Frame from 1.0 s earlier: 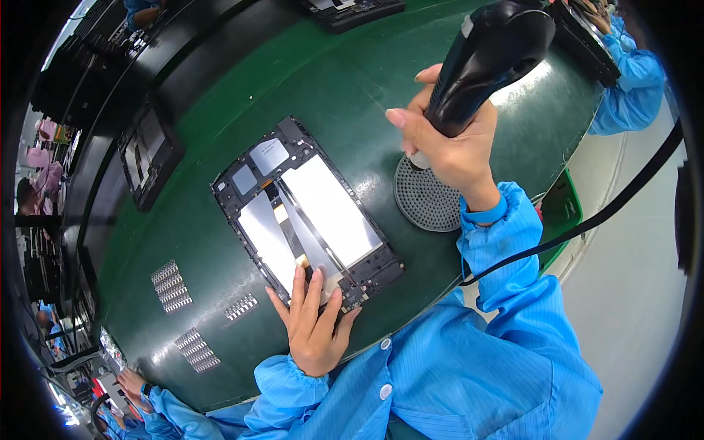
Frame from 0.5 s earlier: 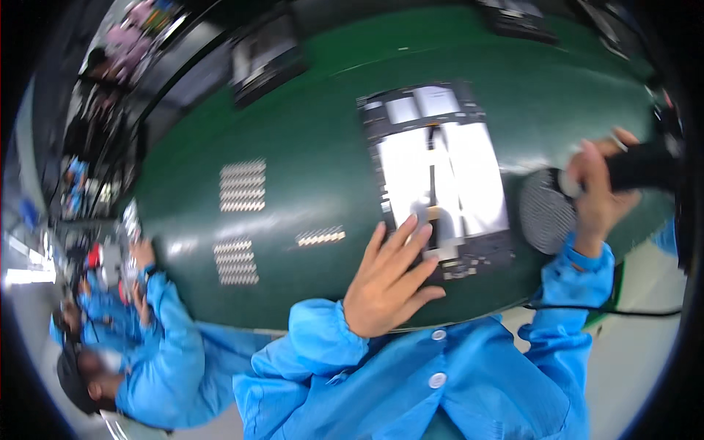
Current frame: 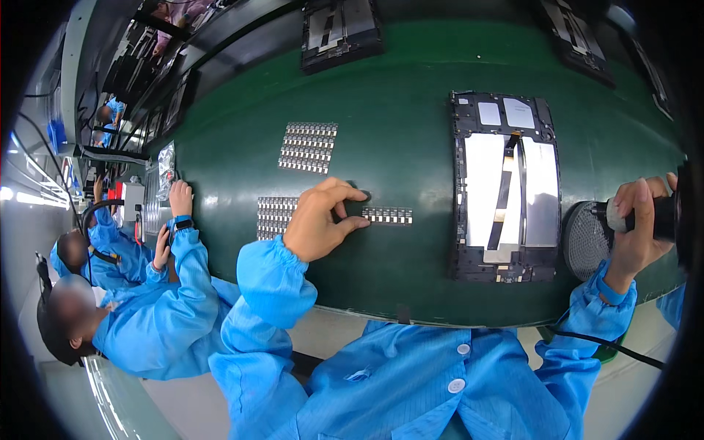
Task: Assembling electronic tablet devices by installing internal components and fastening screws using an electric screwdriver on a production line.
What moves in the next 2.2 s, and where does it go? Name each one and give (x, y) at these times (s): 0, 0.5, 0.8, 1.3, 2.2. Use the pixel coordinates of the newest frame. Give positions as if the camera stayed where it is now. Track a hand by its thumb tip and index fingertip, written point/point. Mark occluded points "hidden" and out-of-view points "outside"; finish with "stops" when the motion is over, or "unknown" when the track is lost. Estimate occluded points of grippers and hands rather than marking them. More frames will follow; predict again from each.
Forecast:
black electric screwdriver: (663, 218) (660, 220) (668, 222) (661, 210) (550, 49)
single-row strip of small circuit boards: (387, 217) (393, 213) (395, 217) (404, 219) (404, 219)
left hand: (361, 218)/(359, 200) (366, 227)/(362, 217) (366, 218)/(364, 216) (462, 159)/(460, 156) (468, 150)/(464, 150)
right hand: (642, 184)/(661, 161) (641, 193)/(663, 162) (641, 198)/(666, 165) (599, 184)/(644, 144) (452, 92)/(479, 47)

